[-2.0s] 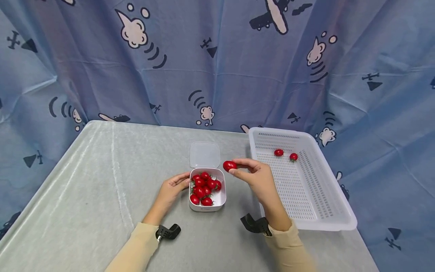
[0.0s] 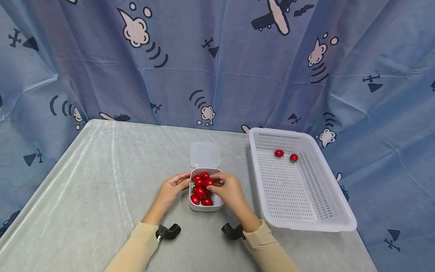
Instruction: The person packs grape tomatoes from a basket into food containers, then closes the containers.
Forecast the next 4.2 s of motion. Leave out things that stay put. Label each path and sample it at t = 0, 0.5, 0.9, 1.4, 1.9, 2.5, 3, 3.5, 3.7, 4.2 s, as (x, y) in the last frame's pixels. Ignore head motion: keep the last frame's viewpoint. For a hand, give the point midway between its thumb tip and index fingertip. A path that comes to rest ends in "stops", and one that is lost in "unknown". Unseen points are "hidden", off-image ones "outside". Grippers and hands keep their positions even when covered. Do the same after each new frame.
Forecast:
right hand: (216, 183) (226, 176) (241, 164) (269, 149) (290, 140) (294, 136) (293, 143) (290, 148) (289, 149) (283, 152)

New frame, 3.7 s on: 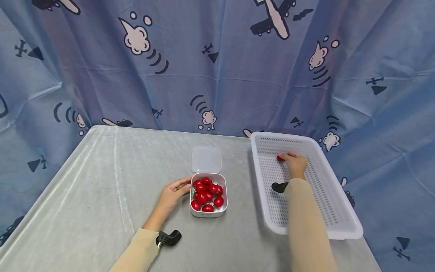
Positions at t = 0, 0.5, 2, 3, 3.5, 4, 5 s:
red grape tomato: (281, 158) (280, 157) (277, 143) (247, 150) (237, 157) (228, 162) (216, 178)
right hand: (291, 153) (286, 156) (283, 142) (255, 149) (244, 157) (236, 161) (223, 177)

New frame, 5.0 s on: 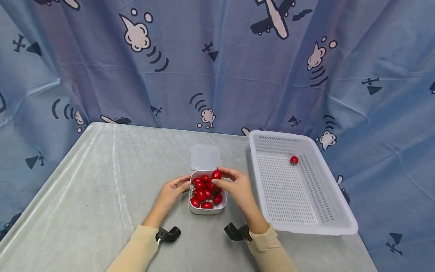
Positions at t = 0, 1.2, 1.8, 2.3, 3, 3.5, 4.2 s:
red grape tomato: (216, 175) (209, 192) (210, 193) (211, 197) stops
right hand: (222, 175) (216, 193) (216, 191) (224, 187) (249, 156) (272, 135) (298, 136)

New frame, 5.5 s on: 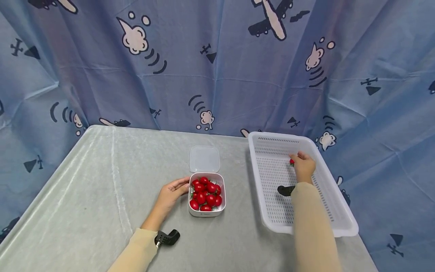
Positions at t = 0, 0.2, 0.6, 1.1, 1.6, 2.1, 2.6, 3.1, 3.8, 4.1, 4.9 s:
red grape tomato with green stem: (293, 161) (293, 161) (290, 159) (286, 160) (281, 143) (266, 139) (238, 154) (215, 170) (202, 180) (199, 182) (196, 179)
right hand: (302, 153) (302, 153) (297, 157) (292, 158) (287, 141) (273, 136) (246, 152) (222, 168) (207, 180) (205, 181) (231, 159)

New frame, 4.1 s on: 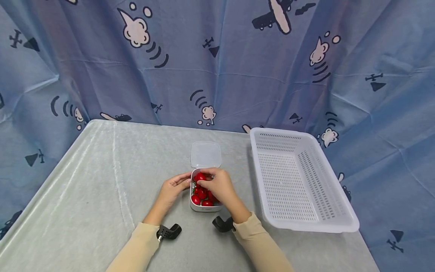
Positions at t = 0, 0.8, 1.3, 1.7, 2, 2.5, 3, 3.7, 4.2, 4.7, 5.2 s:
translucent square container lid: (206, 155) (206, 155) (206, 155) (206, 155) (206, 155) (206, 155) (207, 155) (208, 148) (210, 151) (213, 160) (214, 169)
left hand: (199, 177) (199, 177) (199, 177) (197, 170) (197, 154) (200, 149) (199, 149) (199, 142) (202, 146) (203, 156) (205, 168)
right hand: (207, 177) (233, 155) (234, 146) (233, 141) (234, 143) (231, 151) (229, 152) (230, 146) (234, 150) (239, 161) (237, 169)

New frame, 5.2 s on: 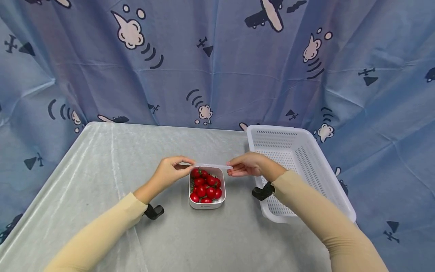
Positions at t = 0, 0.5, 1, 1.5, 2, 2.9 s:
translucent square container lid: (211, 166) (210, 181) (208, 184) stops
left hand: (202, 166) (199, 171) (198, 176) (198, 176) (198, 176) (199, 172)
right hand: (234, 166) (233, 176) (230, 185) (230, 189) (230, 189) (229, 173)

